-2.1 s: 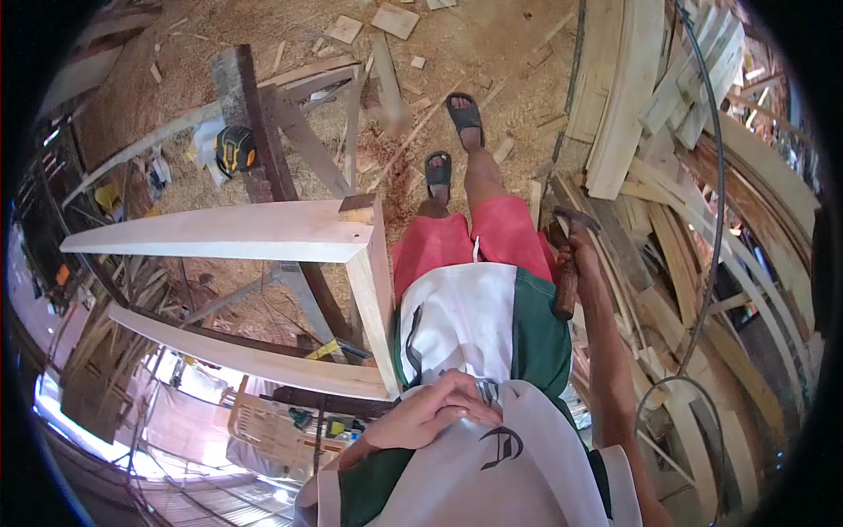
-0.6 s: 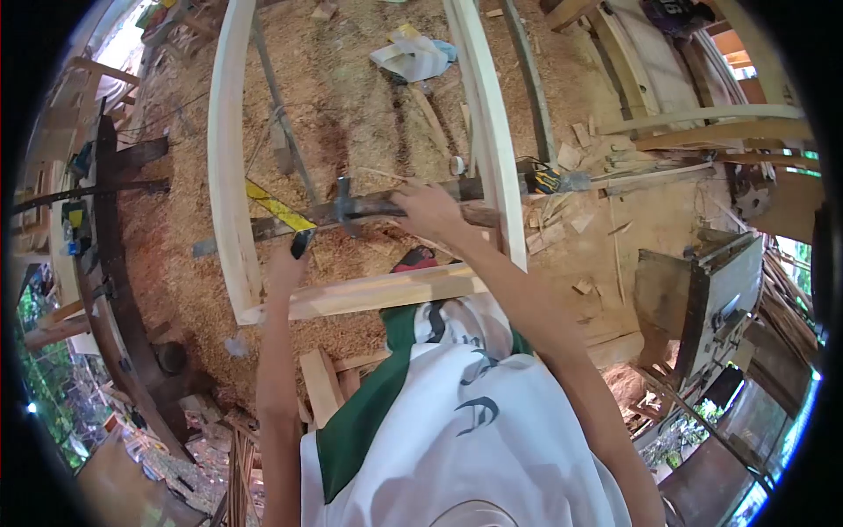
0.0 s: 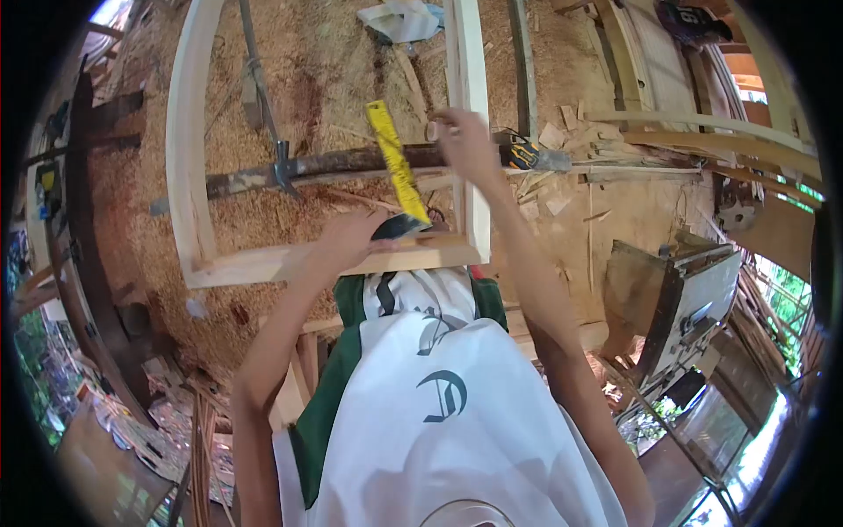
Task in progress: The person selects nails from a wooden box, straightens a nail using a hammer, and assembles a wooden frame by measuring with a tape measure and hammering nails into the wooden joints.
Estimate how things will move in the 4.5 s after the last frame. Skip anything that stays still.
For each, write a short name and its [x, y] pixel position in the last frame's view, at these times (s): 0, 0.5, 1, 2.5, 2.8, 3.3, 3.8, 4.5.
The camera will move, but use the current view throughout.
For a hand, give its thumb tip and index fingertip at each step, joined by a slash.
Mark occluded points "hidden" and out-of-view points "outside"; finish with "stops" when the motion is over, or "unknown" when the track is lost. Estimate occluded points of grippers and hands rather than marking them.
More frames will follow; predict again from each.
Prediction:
yellow try square with black handle: [400, 178] [454, 187] [453, 186] [243, 176] stops
black and yellow tape measure: [519, 153] [519, 153] [519, 153] [518, 149] [519, 153] [433, 242] [499, 216] [468, 240]
left hand: [396, 248]/[380, 222] [436, 239]/[428, 229] [439, 240]/[437, 225] [251, 193]/[248, 201] [231, 210]/[216, 219] [408, 259]/[400, 239] [248, 263]/[242, 256] [196, 279]/[194, 271]
right hand: [437, 127]/[438, 115] [531, 204]/[527, 200] [521, 202]/[516, 200] [510, 157]/[525, 136] [509, 161]/[523, 140] [410, 281]/[411, 229] [505, 215]/[500, 194] [484, 237]/[491, 229]

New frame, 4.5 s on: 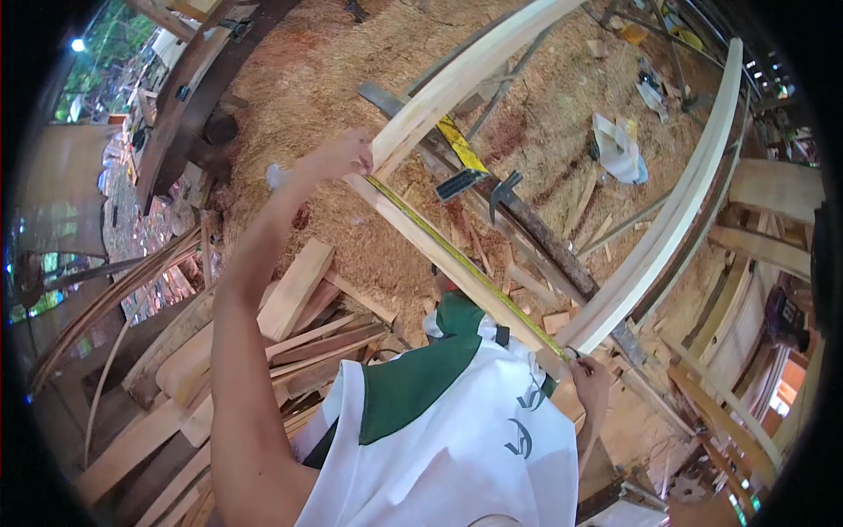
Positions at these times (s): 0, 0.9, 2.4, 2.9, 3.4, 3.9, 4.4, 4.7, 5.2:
black and yellow tape measure: [577, 361] [580, 383] [575, 382] [573, 379] [574, 380] [569, 386] [616, 351] [616, 324] [618, 326]
left hand: [361, 182]/[367, 175] [349, 160]/[352, 156] [354, 158]/[353, 156] [355, 158]/[356, 156] [360, 160]/[359, 157] [372, 159]/[373, 160] [532, 330]/[549, 316] [515, 307]/[526, 302] [507, 357]/[512, 353]
right hand: [574, 365]/[578, 363] [580, 379]/[586, 381] [582, 382]/[591, 382] [582, 380]/[590, 381] [582, 380]/[591, 380] [572, 388]/[584, 386] [607, 347]/[627, 345] [607, 323]/[628, 317] [620, 289]/[638, 283]

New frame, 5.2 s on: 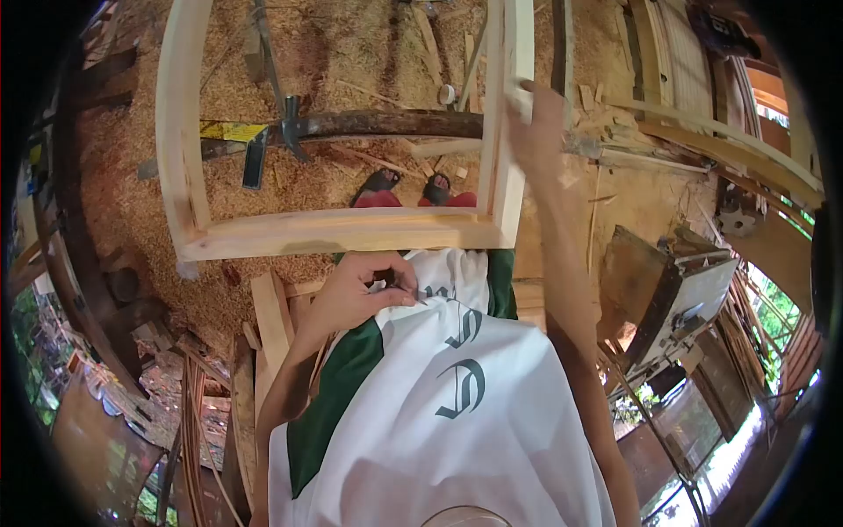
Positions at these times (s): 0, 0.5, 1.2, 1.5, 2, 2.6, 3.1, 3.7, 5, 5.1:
claw hammer with wooden handle: [345, 124] [343, 121] [485, 348] [459, 359] [449, 336] [449, 344] [495, 328] [522, 288] [533, 255] [544, 253]
small metal nail: [418, 299] hidden hidden hidden hidden hidden [550, 214] [501, 214] [493, 216] [493, 216]
left hand: [407, 301]/[410, 291] [340, 361]/[333, 342] [517, 202]/[546, 183] [494, 207]/[522, 201] [495, 198]/[520, 197] [539, 220]/[549, 209] [549, 205]/[550, 208] [501, 210]/[503, 210] [493, 212]/[498, 200] [507, 214]/[506, 201]
right hand: [498, 105]/[516, 82] [319, 138]/[323, 113] [505, 334]/[500, 333] [471, 355]/[467, 359] [487, 305]/[486, 313] [479, 323]/[477, 330] [515, 308]/[514, 312] [527, 278]/[522, 276] [533, 269]/[527, 260] [547, 263]/[540, 250]

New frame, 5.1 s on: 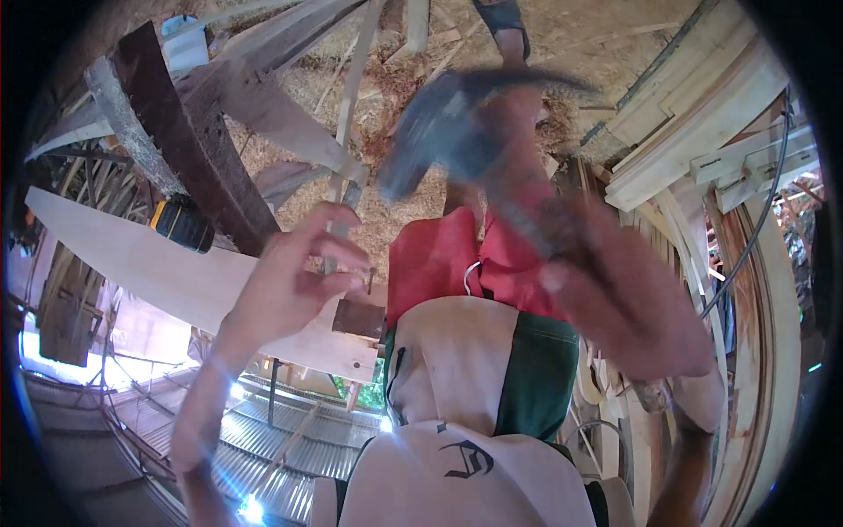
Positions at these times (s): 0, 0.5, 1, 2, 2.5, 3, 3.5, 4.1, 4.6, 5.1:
claw hammer with wooden handle: [540, 227] [575, 193] [537, 187] [487, 255] [572, 200] [563, 215] [611, 207] [477, 301] [670, 249] [463, 329]
left hand: [360, 286]/[355, 234] [336, 381]/[317, 361] [377, 287]/[390, 263] [397, 388]/[368, 350] [398, 384]/[375, 349] [399, 377]/[379, 345] [398, 375]/[383, 347] [395, 371]/[383, 347] [392, 375]/[383, 355] [385, 379]/[379, 362]
right hand: [544, 292]/[528, 221] [583, 221]/[584, 183] [554, 227]/[548, 195] [512, 303]/[516, 264] [564, 281]/[566, 253] [509, 312]/[520, 290] [556, 288]/[565, 265] [493, 338]/[501, 304] [582, 349]/[577, 338] [466, 372]/[481, 340]

